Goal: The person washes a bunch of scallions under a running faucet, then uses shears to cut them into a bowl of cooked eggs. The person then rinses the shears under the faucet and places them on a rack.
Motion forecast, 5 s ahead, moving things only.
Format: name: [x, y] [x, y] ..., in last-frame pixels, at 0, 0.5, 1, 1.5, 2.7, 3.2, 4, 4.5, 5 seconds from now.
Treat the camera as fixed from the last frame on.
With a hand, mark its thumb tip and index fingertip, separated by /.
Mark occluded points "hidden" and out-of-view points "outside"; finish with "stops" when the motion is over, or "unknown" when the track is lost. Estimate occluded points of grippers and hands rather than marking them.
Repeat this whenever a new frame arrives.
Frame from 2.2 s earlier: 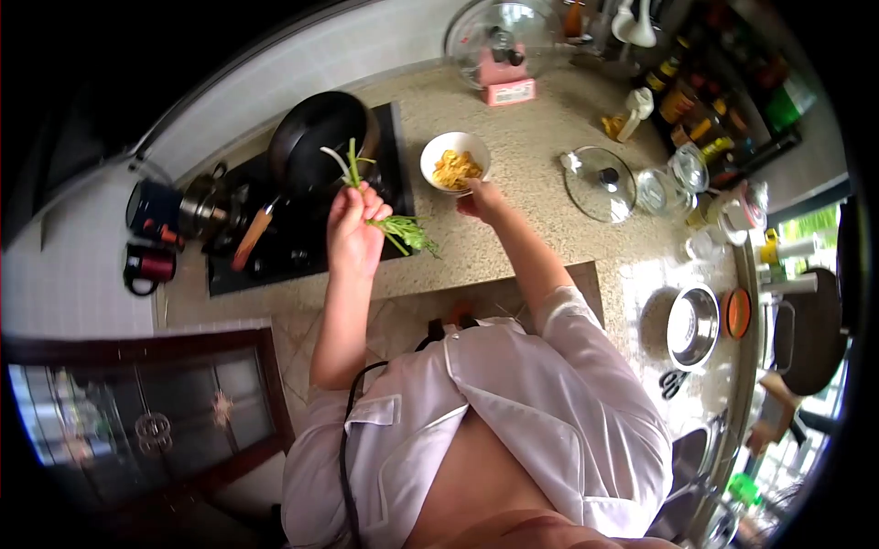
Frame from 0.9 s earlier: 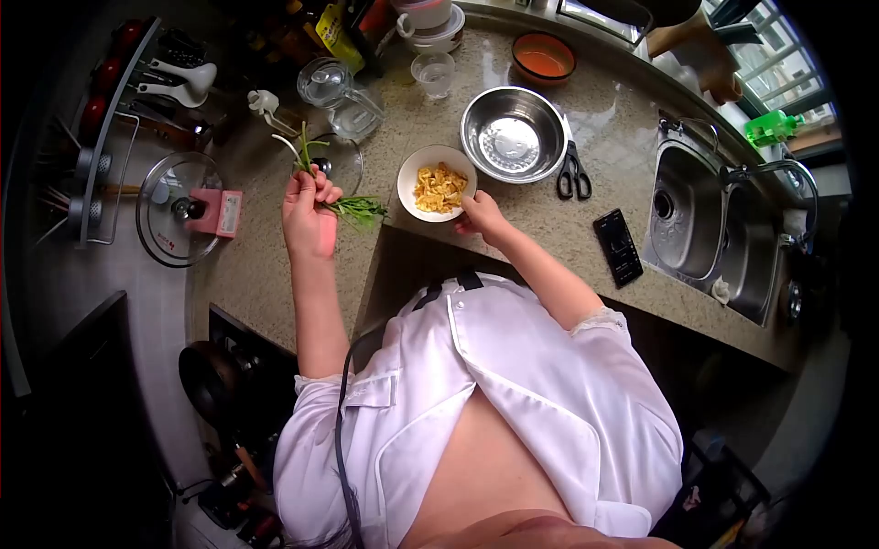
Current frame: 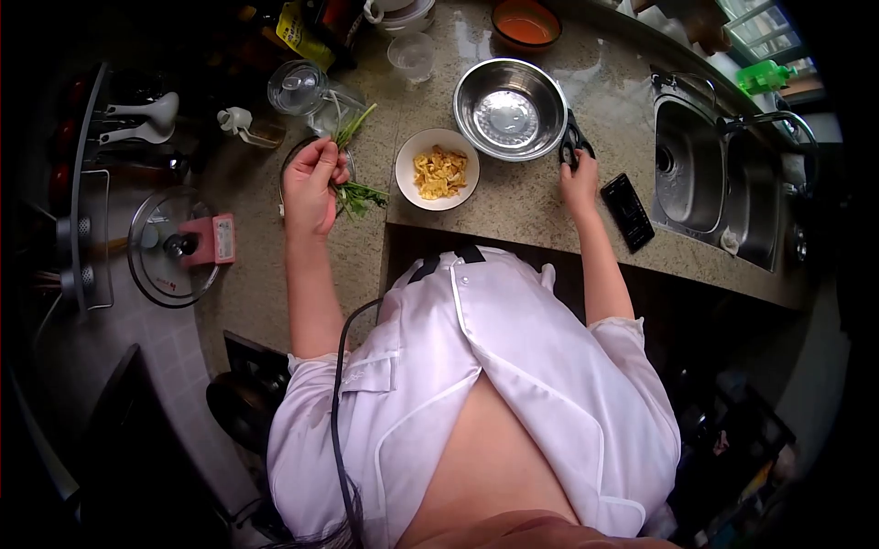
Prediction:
bunch of green scallions: [336, 167] [341, 181] [355, 190] [379, 175] [397, 175] [391, 168] [389, 178] [394, 173] [397, 170]
black-handled kitchen shears: [573, 137] [571, 128] [587, 134] [511, 188] [466, 201] [471, 205] [468, 201] [467, 201] [479, 201]
left hand: [329, 146]/[334, 140] [338, 156]/[346, 154] [356, 159]/[362, 161] [388, 154]/[391, 153] [399, 176]/[393, 172] [399, 163]/[397, 159] [406, 166]/[404, 166] stops
right hand: [566, 163]/[576, 151] [565, 151]/[580, 153] [584, 145]/[582, 153] [551, 223]/[502, 240] [506, 232]/[473, 250] [513, 230]/[484, 253] [520, 220]/[479, 250] [505, 224]/[485, 244] [494, 230]/[488, 247]

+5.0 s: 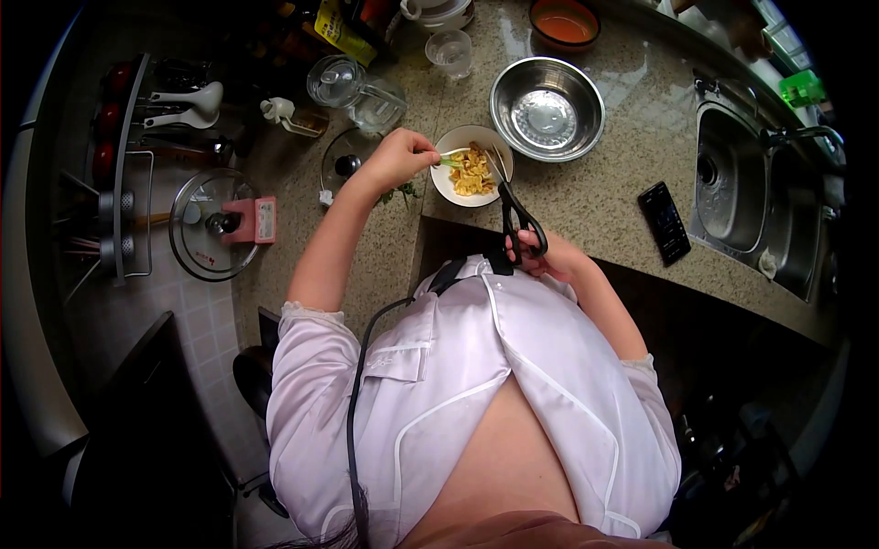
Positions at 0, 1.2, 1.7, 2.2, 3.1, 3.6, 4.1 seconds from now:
bunch of green scallions: [427, 165] [663, 151] [786, 216] [793, 217] [523, 128] [406, 173] [424, 167]
black-handled kitchen shears: [510, 200] [675, 222] [781, 258] [784, 266] [602, 190] [472, 204] [488, 198]
left hand: [437, 160]/[433, 159] [665, 150]/[660, 138] [786, 217]/[783, 208] [794, 215]/[793, 209] [555, 114]/[549, 119] [420, 164]/[420, 164] [437, 164]/[436, 162]
right hand: [519, 230]/[513, 247] [661, 269]/[631, 260] [775, 291]/[751, 284] [777, 285]/[762, 286] [639, 238]/[583, 251] [502, 238]/[476, 258] [516, 224]/[502, 251]

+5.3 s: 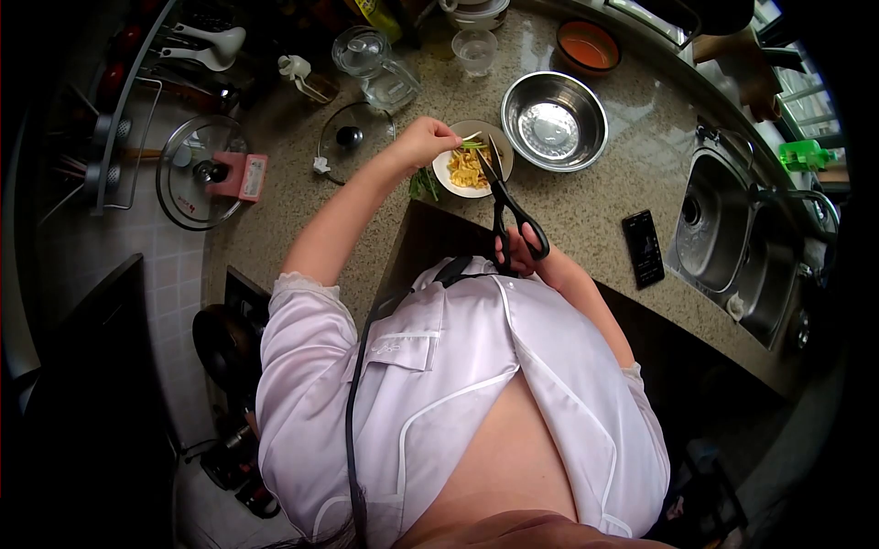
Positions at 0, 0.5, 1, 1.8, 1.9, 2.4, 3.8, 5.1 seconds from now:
bunch of green scallions: [438, 155] [446, 168] [443, 169] [444, 167] [443, 167] [438, 170] [437, 177] [441, 165]
left hand: [462, 144]/[457, 149] [464, 161]/[458, 160] [463, 167]/[456, 165] [467, 159]/[457, 159] [467, 161]/[458, 162] [465, 154]/[455, 158] [467, 160]/[461, 164] [462, 140]/[458, 137]
right hand: [526, 224]/[500, 248] [518, 216]/[502, 242] [513, 223]/[511, 247] [515, 220]/[508, 247] [512, 221]/[507, 246] [514, 221]/[507, 246] [500, 224]/[502, 244] [519, 220]/[503, 247]

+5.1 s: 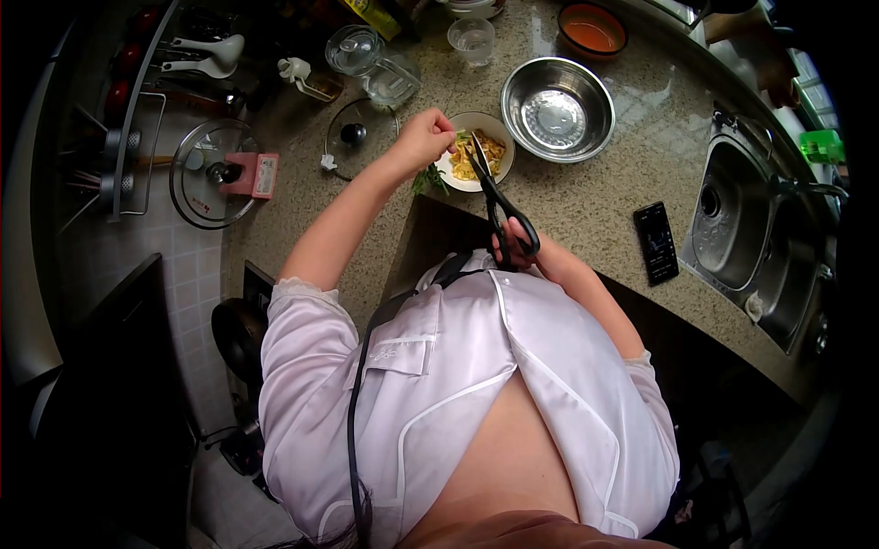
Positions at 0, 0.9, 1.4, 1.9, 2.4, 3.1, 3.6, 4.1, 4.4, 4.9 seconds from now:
bunch of green scallions: [434, 162] [433, 172] [435, 170] [433, 169] [436, 171] [436, 172] [425, 172] [419, 182] [417, 186] [433, 175]
black-handled kitchen shears: [493, 194] [491, 198] [494, 187] [484, 188] [485, 185] [485, 194] [486, 174] [455, 101] [465, 92] [476, 84]
left hand: [454, 135]/[451, 133] [462, 149]/[458, 148] [462, 137]/[457, 138] [457, 133]/[453, 135] [463, 139]/[457, 140] [462, 144]/[455, 144] [453, 137]/[446, 137] [452, 144]/[445, 140] [453, 143]/[459, 149] [450, 147]/[465, 143]
right hand: [511, 217]/[498, 245] [493, 229]/[499, 246] [501, 209]/[501, 230] [496, 211]/[489, 239] [498, 208]/[491, 235] [486, 222]/[493, 238] [483, 219]/[489, 215] [449, 170]/[447, 149] [455, 161]/[450, 148] [466, 151]/[466, 142]

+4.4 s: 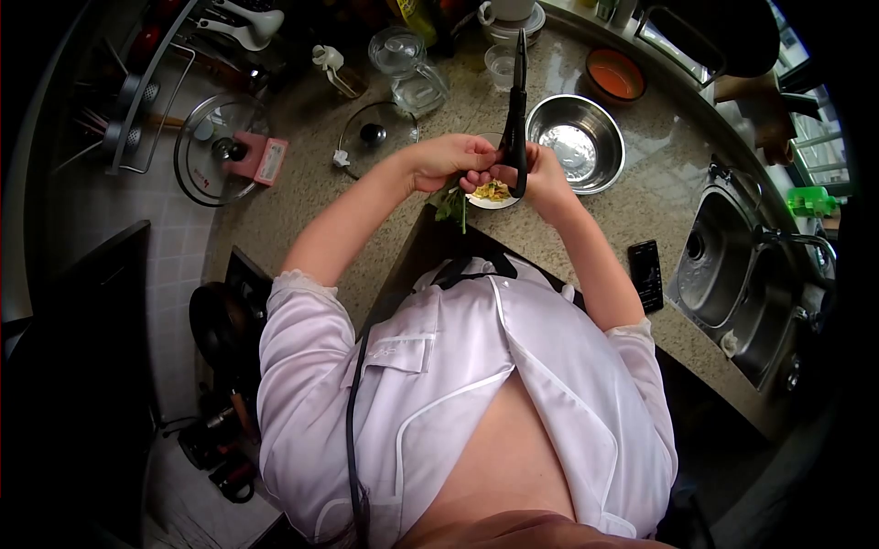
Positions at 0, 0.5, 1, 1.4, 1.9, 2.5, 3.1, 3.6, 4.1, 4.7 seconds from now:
bunch of green scallions: [453, 191] [470, 184] [467, 177] [455, 176] [455, 169] [455, 180] stops
black-handled kitchen shears: [516, 113] [525, 108] [525, 108] [523, 128] [502, 200] [503, 203] [506, 210] [508, 208] [506, 207] [519, 193]
left hand: [497, 157]/[498, 164] [494, 159]/[504, 159] [489, 164]/[493, 165] [475, 160]/[477, 161] [473, 146]/[473, 150] [482, 162]/[480, 168] [483, 168]/[480, 171] [484, 153]/[486, 155] [489, 162]/[483, 161] [487, 153]/[483, 153]
right hand: [496, 174]/[492, 161] [505, 166]/[505, 158] [505, 166]/[505, 157] [502, 174]/[504, 167] [510, 229]/[501, 250] [514, 230]/[499, 255] [506, 235]/[507, 258] [514, 230]/[507, 257] [512, 225]/[508, 255] [504, 225]/[505, 231]

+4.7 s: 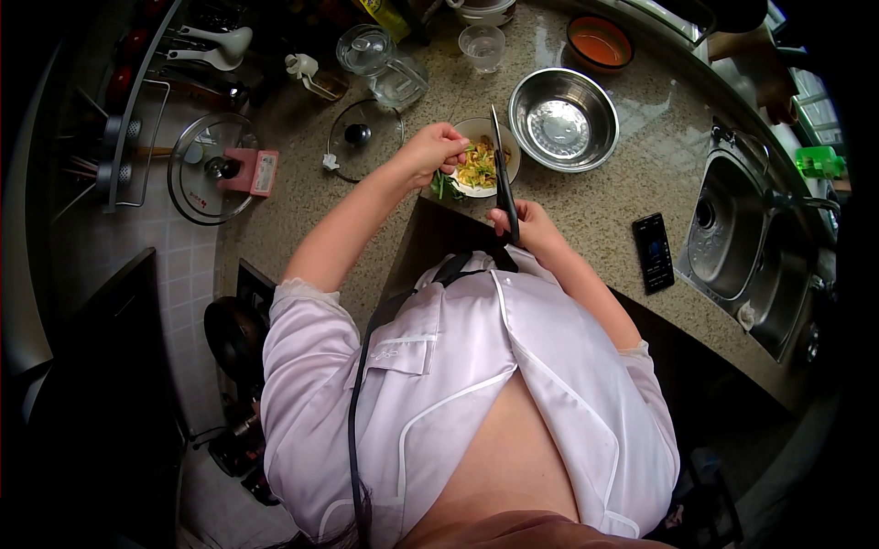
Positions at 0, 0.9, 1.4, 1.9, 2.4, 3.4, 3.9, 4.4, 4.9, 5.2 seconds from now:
bunch of green scallions: [442, 178] [444, 186] [444, 173] [435, 161] [441, 150] [459, 166] [460, 153] [465, 162] [463, 160] [460, 154]
black-handled kitchen shears: [503, 181] [488, 106] [495, 102] [509, 124] [488, 198] [494, 200] [497, 197] [490, 196] stops
left hand: [466, 142]/[462, 143] [467, 161]/[474, 160] [458, 154]/[463, 173] [446, 147]/[450, 161] [450, 137]/[456, 149] [462, 164]/[461, 173] [461, 154]/[464, 163] [468, 162]/[467, 173] [465, 155]/[466, 166] [468, 152]/[468, 165]
right hand: [490, 216]/[494, 222] [474, 167]/[476, 157] [481, 163]/[484, 154] [492, 174]/[499, 173] [500, 228]/[500, 252] [499, 220]/[504, 247] stops

